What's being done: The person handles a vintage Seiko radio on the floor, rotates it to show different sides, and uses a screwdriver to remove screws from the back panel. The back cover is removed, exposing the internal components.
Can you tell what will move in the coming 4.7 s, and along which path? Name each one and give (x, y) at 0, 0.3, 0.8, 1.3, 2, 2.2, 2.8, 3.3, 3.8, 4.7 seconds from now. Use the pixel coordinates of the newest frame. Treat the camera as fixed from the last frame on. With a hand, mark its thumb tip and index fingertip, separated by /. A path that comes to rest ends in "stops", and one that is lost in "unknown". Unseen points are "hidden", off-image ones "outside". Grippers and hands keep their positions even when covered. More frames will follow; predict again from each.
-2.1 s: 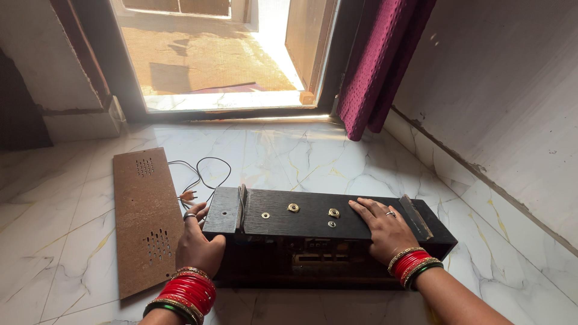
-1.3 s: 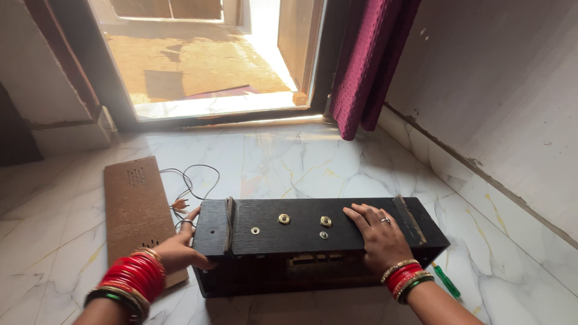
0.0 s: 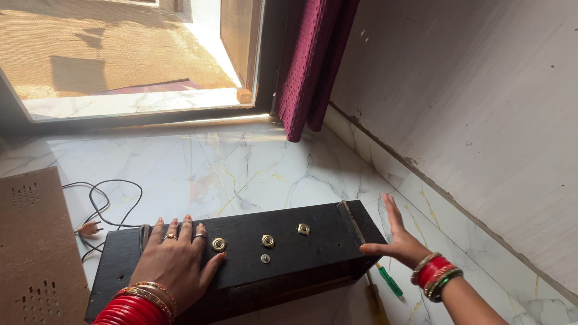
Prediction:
green-handled screwdriver with orange shaft: (385, 274) (385, 274) (369, 275) (388, 206) (286, 254) (281, 246) (199, 251) (152, 271) (122, 274) (112, 261)
left hand: (219, 258)/(195, 228) (219, 254)/(195, 226) (219, 258)/(195, 223) (219, 253)/(195, 218) (219, 280)/(188, 221) (222, 269)/(194, 215) (219, 269)/(188, 224) (152, 228)/(140, 226) (183, 276)/(161, 222) (189, 288)/(164, 220)
right hand: (368, 247)/(386, 196) (392, 237)/(395, 241) (377, 276)/(376, 257) (393, 220)/(390, 212) (332, 232)/(329, 228) (331, 234)/(328, 225) (300, 229)/(285, 219) (270, 237)/(260, 227) (255, 233)/(251, 221) (240, 219)/(256, 206)

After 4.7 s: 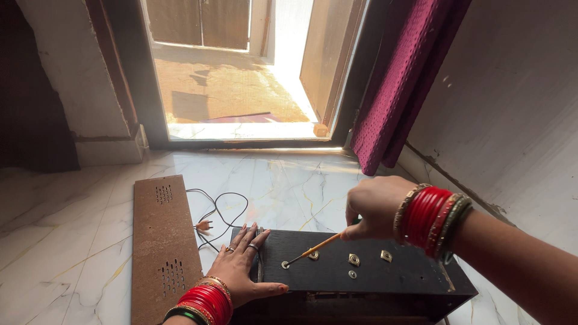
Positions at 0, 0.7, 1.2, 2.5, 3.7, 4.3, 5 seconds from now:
green-handled screwdriver with orange shaft: (331, 240) (313, 233) (334, 238) (328, 214) (339, 240) (331, 232) (320, 225)
left hand: (286, 293)/(267, 231) (286, 290)/(268, 231) (284, 293)/(265, 231) (284, 293)/(265, 233) (282, 289)/(272, 245) stops
right hand: (348, 239)/(358, 231) (330, 216)/(356, 205) (356, 241)/(357, 219) (353, 221)/(356, 209) (353, 236)/(359, 234) (346, 228)/(349, 222) (352, 218)/(343, 221)

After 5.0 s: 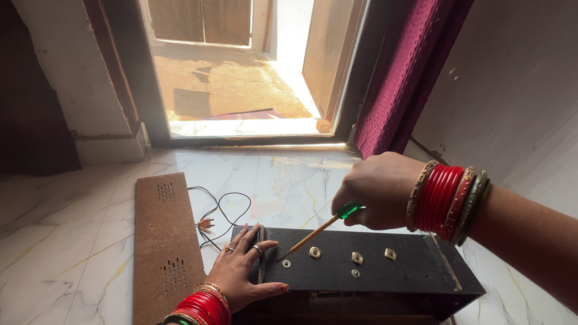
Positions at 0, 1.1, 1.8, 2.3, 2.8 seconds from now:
green-handled screwdriver with orange shaft: (323, 227) (316, 224) (309, 227) (322, 223) (326, 219)
left hand: (286, 291)/(275, 245) (286, 290)/(276, 244) (308, 247)/(298, 254) (303, 250)/(292, 240) (273, 273)/(270, 301)
right hand: (357, 219)/(347, 223) (321, 221)/(351, 211) (314, 225)/(319, 217) (327, 221)/(359, 209) (332, 211)/(356, 203)

